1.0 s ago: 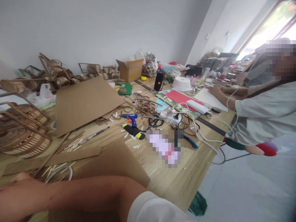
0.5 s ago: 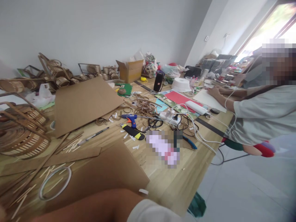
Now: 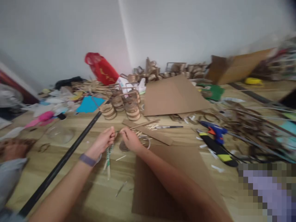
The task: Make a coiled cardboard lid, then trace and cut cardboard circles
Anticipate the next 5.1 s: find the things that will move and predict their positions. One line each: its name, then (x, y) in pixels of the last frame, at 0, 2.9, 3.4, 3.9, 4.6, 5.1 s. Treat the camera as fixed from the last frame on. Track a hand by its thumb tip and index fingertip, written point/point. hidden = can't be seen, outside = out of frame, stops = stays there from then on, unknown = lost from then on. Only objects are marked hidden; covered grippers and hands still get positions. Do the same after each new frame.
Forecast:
right hand: (117, 134)/(117, 133) (119, 144)/(123, 143) (115, 141)/(122, 141) (120, 131)/(122, 132) (123, 126)/(123, 125) (124, 126)/(124, 124)

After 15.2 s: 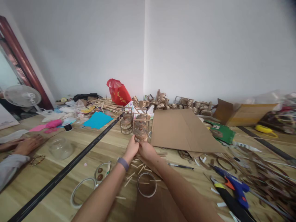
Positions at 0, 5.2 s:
left hand: (142, 136)/(139, 133) (117, 153)/(114, 158)
right hand: (136, 148)/(138, 145) (118, 158)/(118, 159)

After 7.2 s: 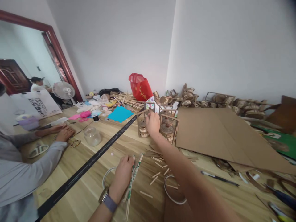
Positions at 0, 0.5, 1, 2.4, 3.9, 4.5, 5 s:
coiled cardboard lid: (148, 116) (141, 123) (151, 116) (169, 123) stops
woven basket with handle: (144, 127) (142, 129) (149, 133) (168, 135) stops
thin white tape roll: (175, 189) (175, 189) (175, 189) (176, 190) (166, 174) stops
long cardboard strip: (190, 177) (190, 177) (190, 177) (190, 177) (190, 180) (196, 180) (230, 208)
left hand: (135, 164)/(134, 163) (132, 164)/(136, 165) (133, 166)/(137, 165) (167, 196)/(164, 188) unknown
right hand: (145, 118)/(148, 114) (141, 113)/(141, 111) (156, 96)/(161, 99) outside (201, 185)/(201, 180) (216, 200)/(217, 199) unknown

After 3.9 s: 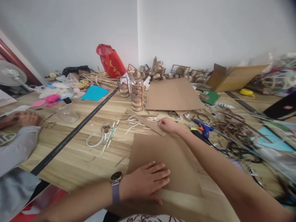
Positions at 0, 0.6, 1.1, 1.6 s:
long cardboard strip: (150, 125) (153, 123) (166, 128) (185, 136)
left hand: (164, 204)/(170, 178) (159, 178)/(160, 156) (139, 177)/(142, 164) (150, 177)/(148, 155)
right hand: (157, 126)/(158, 124) (164, 131)/(165, 131) unknown

